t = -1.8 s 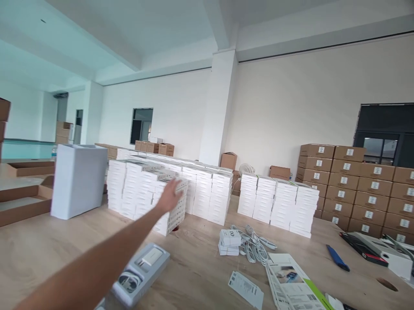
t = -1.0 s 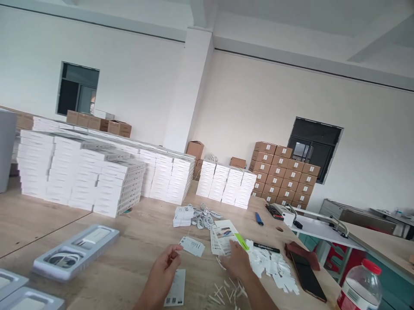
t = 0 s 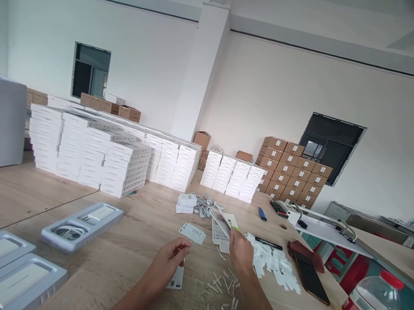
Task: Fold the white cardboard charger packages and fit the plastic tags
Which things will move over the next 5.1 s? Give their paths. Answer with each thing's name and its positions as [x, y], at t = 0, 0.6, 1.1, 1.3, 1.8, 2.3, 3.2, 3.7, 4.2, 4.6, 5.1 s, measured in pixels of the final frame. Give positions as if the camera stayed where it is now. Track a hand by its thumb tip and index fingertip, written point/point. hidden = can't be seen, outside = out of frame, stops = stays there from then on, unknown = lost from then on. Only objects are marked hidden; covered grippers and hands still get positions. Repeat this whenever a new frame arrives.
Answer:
white printed charger package with green stripe: [230, 226] [236, 216] [241, 217] [241, 217] [251, 212] [181, 270] [181, 297] outside outside outside outside
left hand: [190, 248]/[191, 251] [190, 249]/[190, 254] [190, 250]/[190, 255] [189, 250]/[190, 256] [190, 249]/[191, 252] [176, 241]/[182, 239] [180, 282]/[200, 261] [186, 282]/[193, 272] [184, 293]/[196, 282] [185, 309]/[200, 295] outside/[208, 302]
right hand: [235, 231]/[231, 231] [242, 234]/[238, 229] [243, 234]/[240, 228] [243, 234]/[238, 233] [251, 224]/[247, 221] [185, 261]/[187, 240] [213, 261]/[209, 259] [206, 280]/[205, 277] [201, 292]/[199, 292] [225, 267]/[229, 271] [264, 263]/[267, 262]

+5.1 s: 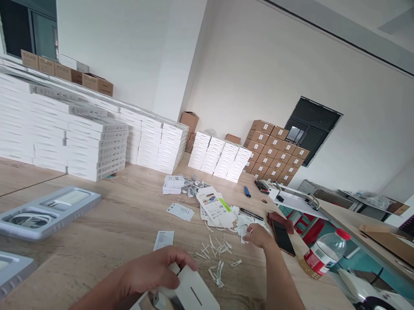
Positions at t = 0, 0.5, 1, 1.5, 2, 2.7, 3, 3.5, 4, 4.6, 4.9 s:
white printed charger package with green stripe: [178, 296] [171, 292] [167, 288] [166, 287] [171, 290] [174, 290] [173, 291] [173, 287] [172, 283] [176, 286] [173, 273]
white plastic hang tag: hidden [241, 223] [187, 234] [186, 232] [183, 232] [176, 232] [178, 233] [178, 234] [178, 235] [177, 234] [192, 225]
left hand: [174, 285]/[195, 270] [184, 263]/[188, 258] [179, 229]/[182, 249] [181, 233]/[181, 247] [183, 242]/[186, 254] [187, 244]/[186, 260] [184, 244]/[184, 258] unknown
right hand: [245, 232]/[248, 232] [238, 227]/[239, 223] [196, 235]/[190, 240] [193, 232]/[190, 225] [190, 234]/[184, 235] [186, 239]/[177, 240] [191, 237]/[180, 240] unknown

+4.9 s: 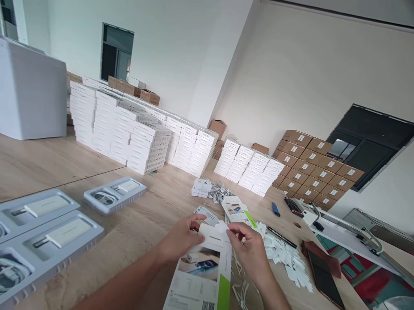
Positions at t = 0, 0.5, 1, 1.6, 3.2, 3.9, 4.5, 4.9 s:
white printed charger package with green stripe: [201, 271] [197, 271] [196, 271] [201, 271] [197, 260] [192, 260] [200, 261] [206, 245]
left hand: [204, 239]/[208, 220] [203, 235]/[207, 230] [210, 235]/[209, 230] [211, 240]/[211, 233] unknown
right hand: [228, 229]/[225, 231] [224, 239]/[217, 244] [222, 236]/[213, 239] [221, 243]/[219, 228] [233, 221]/[231, 220] [221, 235]/[225, 227] [222, 241]/[229, 224] [220, 229]/[211, 229]

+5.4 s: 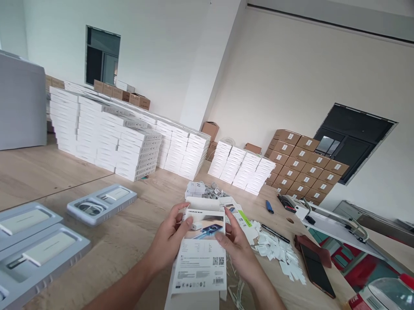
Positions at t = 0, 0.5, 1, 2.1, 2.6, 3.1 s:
white printed charger package with green stripe: [201, 250] [194, 266] [195, 271] [195, 274] [193, 267] [196, 276]
left hand: [193, 216]/[191, 205] [196, 224]/[200, 223] [201, 233]/[206, 233] [202, 239]/[207, 230] [194, 222]/[195, 220] [201, 240]/[205, 238]
right hand: [221, 231]/[225, 207] [227, 222]/[222, 217] [223, 231]/[224, 237] [214, 240]/[220, 248] [223, 229]/[218, 238] [215, 235]/[215, 247]

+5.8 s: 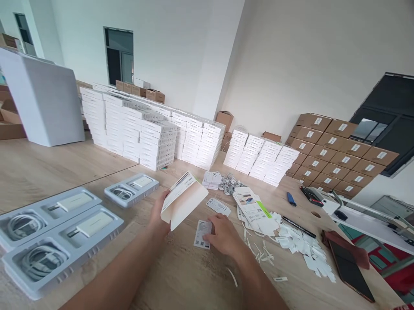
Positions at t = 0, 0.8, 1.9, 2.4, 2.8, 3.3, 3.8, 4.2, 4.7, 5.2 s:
white printed charger package with green stripe: [183, 200] [193, 200] hidden hidden hidden [223, 207] [217, 193] [230, 208] [220, 226] [203, 238]
white plastic hang tag: hidden hidden hidden hidden hidden [198, 207] [190, 203] [208, 231] [217, 269] hidden
small white instruction card: [203, 234] [238, 202] hidden hidden hidden hidden hidden hidden hidden hidden
plastic tray with charger and cable: [65, 246] [65, 246] [49, 262] [90, 259] [147, 214] [260, 204] hidden hidden hidden hidden
right hand: [205, 238]/[206, 229] [239, 200]/[236, 200] [56, 277]/[55, 251] [78, 268]/[119, 218] [153, 221]/[169, 185] [260, 205]/[273, 192] [248, 196]/[249, 187] [248, 201]/[257, 182] [240, 203]/[237, 190] [235, 202]/[228, 193]

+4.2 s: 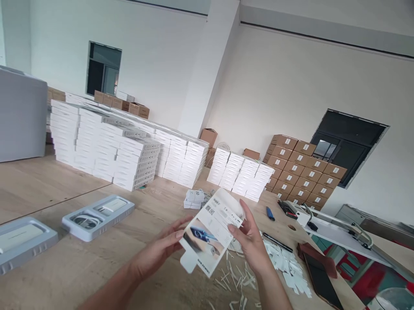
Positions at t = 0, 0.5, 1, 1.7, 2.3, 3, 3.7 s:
white printed charger package with green stripe: [212, 231] [201, 253] [182, 270] [182, 277] [184, 278] [175, 273] [200, 234]
white plastic hang tag: [189, 261] [197, 307] hidden hidden hidden hidden hidden
left hand: [185, 231]/[194, 219] [190, 238]/[189, 209] [184, 230]/[187, 227] [190, 242]/[196, 236] [190, 242]/[196, 228] [180, 229]/[182, 226] [189, 246]/[189, 219]
right hand: [229, 223]/[238, 202] [222, 225]/[219, 210] [217, 224]/[211, 214] [207, 238]/[207, 240] [201, 243]/[204, 246] [209, 237]/[202, 233] [223, 221]/[220, 216]

